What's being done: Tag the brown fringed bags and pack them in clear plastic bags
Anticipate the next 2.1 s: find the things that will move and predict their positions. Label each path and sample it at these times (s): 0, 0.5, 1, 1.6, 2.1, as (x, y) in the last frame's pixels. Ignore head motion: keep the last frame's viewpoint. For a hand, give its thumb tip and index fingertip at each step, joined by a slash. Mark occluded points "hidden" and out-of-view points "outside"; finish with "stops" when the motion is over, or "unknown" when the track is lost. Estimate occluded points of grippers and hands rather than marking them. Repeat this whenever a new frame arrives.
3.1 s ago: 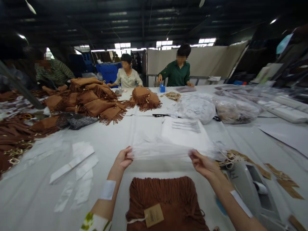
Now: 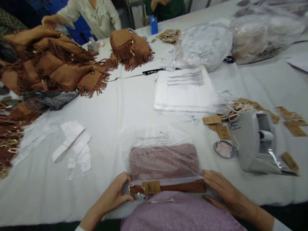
brown fringed bag with tag: (165, 168) (165, 168) (162, 170) (159, 148) (158, 159)
clear plastic bag: (161, 157) (162, 155) (161, 159) (159, 145) (159, 160)
left hand: (134, 196)/(131, 185) (136, 175)/(138, 179) (133, 199)/(133, 190) (128, 170)/(130, 173) (133, 175)/(135, 176)
right hand: (207, 192)/(201, 181) (206, 190)/(202, 179) (205, 188)/(200, 179) (197, 166)/(193, 159) (199, 174)/(191, 170)

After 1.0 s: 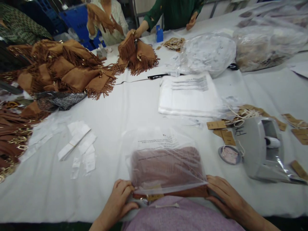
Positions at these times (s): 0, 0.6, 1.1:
brown fringed bag with tag: (167, 172) (163, 150) (162, 161)
clear plastic bag: (165, 162) (164, 148) (163, 163)
left hand: (136, 201)/(136, 191) (131, 171)/(133, 174) (136, 176)/(138, 178)
right hand: (210, 193)/(205, 183) (201, 170)/(197, 162) (203, 178)/(195, 174)

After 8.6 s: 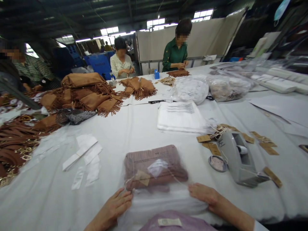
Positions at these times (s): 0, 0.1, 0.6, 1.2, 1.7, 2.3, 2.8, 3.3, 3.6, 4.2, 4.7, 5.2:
clear plastic bag: (156, 183) (156, 183) (153, 176) (152, 179) (151, 180) (152, 180) (154, 176) (153, 175) (152, 180) (151, 183) (151, 182) (151, 179)
piece of clear tape: hidden hidden hidden hidden hidden hidden (259, 170) (265, 187) (247, 185) (170, 168) (172, 165) (170, 172)
left hand: (124, 207)/(134, 202) (126, 214)/(134, 207) (118, 180)/(120, 189) (116, 186)/(118, 187) (162, 199)/(171, 192) (173, 197)/(177, 182) (169, 192)/(176, 182) (171, 194)/(177, 183) (174, 197)/(177, 182) (175, 198)/(177, 181) (174, 197)/(178, 182) (164, 199)/(165, 181)
right hand: (198, 200)/(188, 194) (198, 203)/(189, 198) (188, 168)/(188, 176) (187, 170)/(185, 168) (184, 171)/(183, 171) (206, 169)/(203, 164) (264, 171)/(260, 175) (269, 188)/(262, 191) (245, 185)/(242, 188) (175, 172)/(175, 175) (173, 166)/(177, 163) (171, 172)/(172, 176)

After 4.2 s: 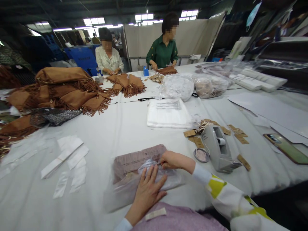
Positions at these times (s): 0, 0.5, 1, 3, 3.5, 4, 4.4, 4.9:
piece of clear tape: hidden hidden hidden (238, 171) (230, 180) (128, 174) (111, 180) (114, 173)
left hand: (164, 191)/(166, 175) (163, 191)/(166, 175) (153, 193)/(155, 176) unknown
right hand: (164, 166)/(164, 169) (162, 162)/(166, 158) (160, 167)/(161, 170) (241, 173)/(237, 176) (229, 175)/(231, 180) (131, 173)/(135, 177) (117, 179)/(118, 180) (112, 174)/(114, 166)

